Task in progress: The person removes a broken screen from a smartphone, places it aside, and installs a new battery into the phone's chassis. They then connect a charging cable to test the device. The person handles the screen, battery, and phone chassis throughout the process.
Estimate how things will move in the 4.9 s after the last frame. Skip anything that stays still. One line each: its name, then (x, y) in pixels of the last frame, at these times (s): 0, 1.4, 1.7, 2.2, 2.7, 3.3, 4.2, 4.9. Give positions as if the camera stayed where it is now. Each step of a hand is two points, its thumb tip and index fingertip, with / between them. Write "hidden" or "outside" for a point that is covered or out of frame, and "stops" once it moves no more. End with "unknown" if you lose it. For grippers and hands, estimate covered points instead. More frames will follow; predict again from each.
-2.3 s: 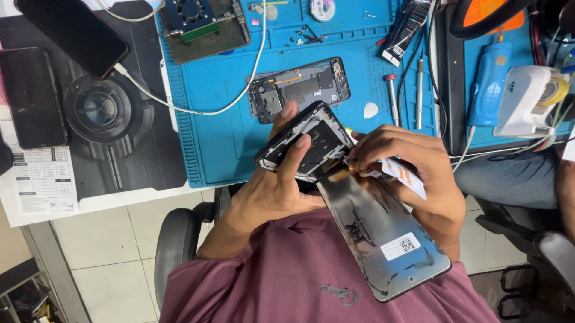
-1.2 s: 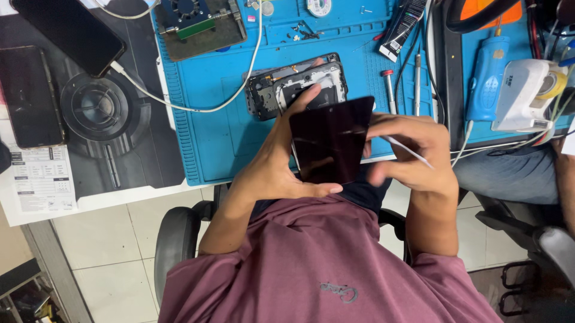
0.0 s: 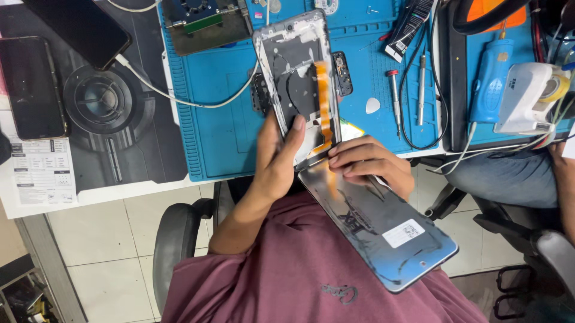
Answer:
cracked phone screen: (377, 224) (370, 81) (364, 76) (343, 80) (351, 77) (364, 72) (373, 81) (337, 78)
phone chassis: (296, 88) (310, 101) (307, 103) (295, 98) (304, 100) (301, 112) (301, 117) (278, 110)
white card with orange and blue logo: (381, 181) (389, 128) (388, 123) (382, 124) (383, 124) (383, 121) (383, 122) (365, 124)
left hand: (299, 123)/(309, 101) (302, 104)/(324, 96) (299, 106)/(330, 103) (295, 109)/(324, 96) (297, 110)/(337, 110) (294, 112)/(333, 114) (278, 124)/(305, 108) (295, 124)/(279, 98)
right hand: (339, 172)/(348, 169) (355, 124)/(361, 126) (355, 122)/(351, 114) (335, 154)/(349, 122) (338, 161)/(347, 97) (332, 152)/(349, 91) (330, 149)/(354, 97) (324, 151)/(341, 110)

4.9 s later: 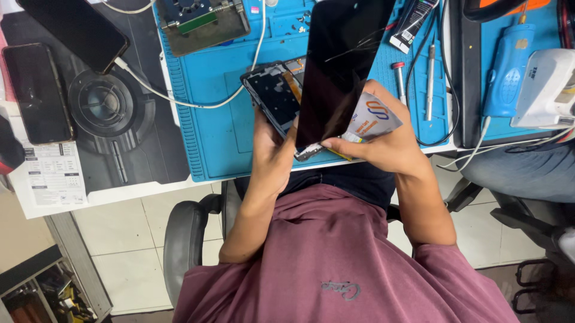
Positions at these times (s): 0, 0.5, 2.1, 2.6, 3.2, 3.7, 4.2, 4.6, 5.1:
cracked phone screen: (341, 72) (229, 141) (233, 103) (234, 104) (232, 97) (231, 104) (230, 105) (230, 101) (232, 96)
phone chassis: (281, 106) (249, 183) (280, 161) (284, 161) (283, 159) (286, 166) (278, 175) stops
white card with orange and blue logo: (370, 119) (296, 154) hidden hidden hidden (328, 186) (313, 188) (303, 197) (311, 188)
left hand: (299, 121)/(282, 93) (223, 159)/(230, 143) (242, 143)/(248, 154) (245, 145)/(248, 156) (237, 140)/(245, 147) (242, 149)/(251, 160) (241, 153)/(252, 157) (241, 151)/(251, 156) (242, 145)/(254, 152)
right hand: (328, 147)/(345, 105) (271, 178)/(271, 147) unknown

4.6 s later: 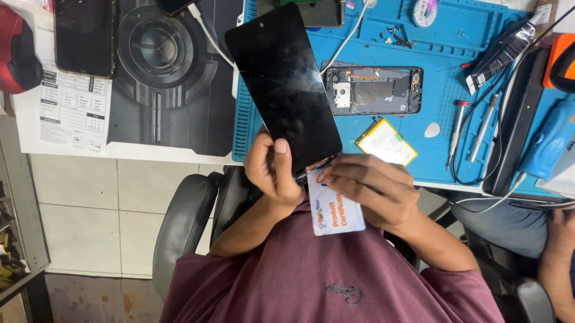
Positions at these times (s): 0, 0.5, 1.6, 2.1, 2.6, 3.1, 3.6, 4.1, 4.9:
cracked phone screen: (284, 86) (289, 82) (288, 86) (292, 80) (283, 81) (270, 83) (262, 85) (201, 188) (126, 270)
phone chassis: (305, 175) (310, 173) (324, 168) (324, 170) (323, 170) (323, 169) (319, 169) (301, 133) (320, 116)
white card with orange and blue logo: (336, 203) (345, 196) (409, 123) (359, 104) (346, 110) (348, 112) (348, 113) (349, 122) (380, 126)
left hand: (281, 141)/(286, 148) (286, 136)/(291, 144) (285, 134)/(282, 152) (286, 130)/(289, 144) (278, 132)/(280, 145) (269, 137)/(278, 143) (265, 142)/(274, 146) (280, 174)/(252, 174) (220, 204)/(211, 194)
right hand: (328, 189)/(331, 176) (339, 183)/(344, 170) (387, 137)/(401, 122) (345, 162)/(347, 140) (343, 159)/(341, 149) (344, 158)/(341, 152) (340, 158)/(339, 150) (342, 152)/(335, 151) (342, 159)/(349, 147)

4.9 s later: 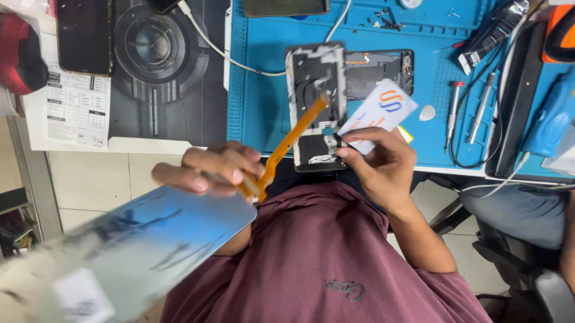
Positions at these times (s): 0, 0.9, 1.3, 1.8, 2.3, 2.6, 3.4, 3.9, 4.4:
cracked phone screen: (126, 256) (259, 68) (269, 74) (258, 79) (272, 75) stops
phone chassis: (317, 108) (425, 85) (423, 84) (398, 86) (383, 103) (392, 96) (419, 106) (394, 115) (379, 115)
white card with orange and blue logo: (377, 115) (475, 130) (471, 127) (447, 125) (439, 145) (443, 159) (408, 170) (396, 178) (375, 156)
black adhesive strip: (314, 148) (391, 133) (387, 128) (367, 132) (356, 155) (364, 149) (371, 150) (365, 152) (355, 153)
left hand: (216, 193)/(207, 184) (212, 86)/(309, 70) (236, 74)/(287, 78) (239, 78)/(238, 78) (270, 140)/(292, 79) (340, 100)/(406, 78) (372, 87)/(425, 84) (360, 90)/(407, 103) (349, 93)/(394, 107)
right hand: (341, 150)/(348, 138) (416, 150)/(434, 143) (415, 146)/(432, 141) (394, 146)/(409, 141) (386, 168)/(400, 161) (380, 161)/(400, 149) (371, 157)/(383, 156) (368, 182)/(367, 163) (350, 172)/(353, 157)

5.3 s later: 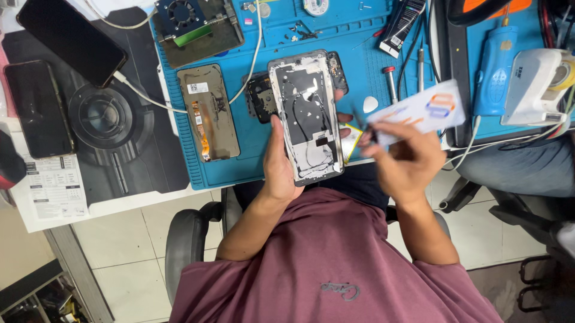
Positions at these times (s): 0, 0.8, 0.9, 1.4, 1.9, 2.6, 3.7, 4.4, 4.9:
phone chassis: (306, 118) (306, 117) (307, 117) (241, 133) (158, 140) (147, 146) (147, 146) (147, 146) (148, 133)
white card with orange and blue logo: (417, 112) (367, 160) (364, 158) (408, 57) (322, 55) (258, 36) (363, 15) (358, 11) (358, 11)
black adhesive strip: (364, 130) (326, 138) (322, 136) (353, 76) (261, 39) (242, 67) stops
left hand: (269, 113)/(320, 84) (273, 111)/(319, 90) (275, 112)/(321, 100) (211, 132)/(241, 105) (143, 127)/(134, 112) (246, 96)/(215, 59) (225, 87)/(218, 76) (219, 104)/(190, 68) (161, 101)/(125, 94)
right hand: (359, 143)/(377, 122) (345, 167)/(340, 153) (341, 154)/(344, 139) (365, 87)/(374, 73) (308, 85)/(308, 72) (254, 61)/(249, 42) (368, 45)/(372, 15) (343, 81)/(346, 51) (327, 101)/(328, 73)

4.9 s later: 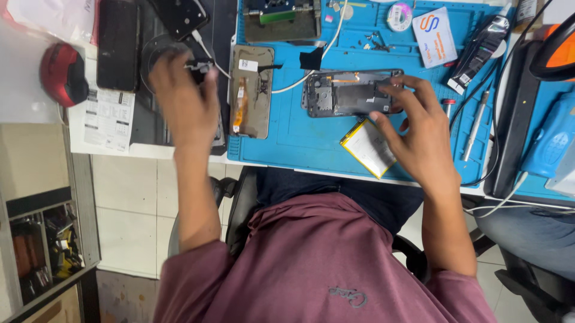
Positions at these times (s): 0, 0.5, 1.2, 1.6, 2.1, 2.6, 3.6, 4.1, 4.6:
cracked phone screen: (252, 92) (252, 92) (252, 92) (252, 92) (252, 92) (251, 91) (212, 78) stops
phone chassis: (203, 94) (178, 104) (351, 97) (360, 97) (358, 100) (339, 101) (298, 146) (302, 142) (296, 137)
white battery with yellow edges: (369, 147) (369, 147) (369, 147) (369, 147) (369, 147) (369, 147) (369, 147) (364, 144) (390, 145)
left hand: (217, 70)/(189, 53) (184, 104)/(165, 68) (313, 104)/(359, 98) (321, 107)/(365, 104) (329, 112)/(358, 109) (272, 133)/(209, 89) (238, 114)/(180, 79) (277, 161)/(283, 101) (274, 163)/(268, 100)
right hand: (373, 115)/(383, 89) (369, 119)/(378, 93) (370, 150)/(385, 123) (374, 146)/(386, 122) (383, 145)/(382, 123) (365, 145)/(364, 127) (334, 136)/(321, 125) (354, 157)/(363, 121) (377, 165)/(421, 119)

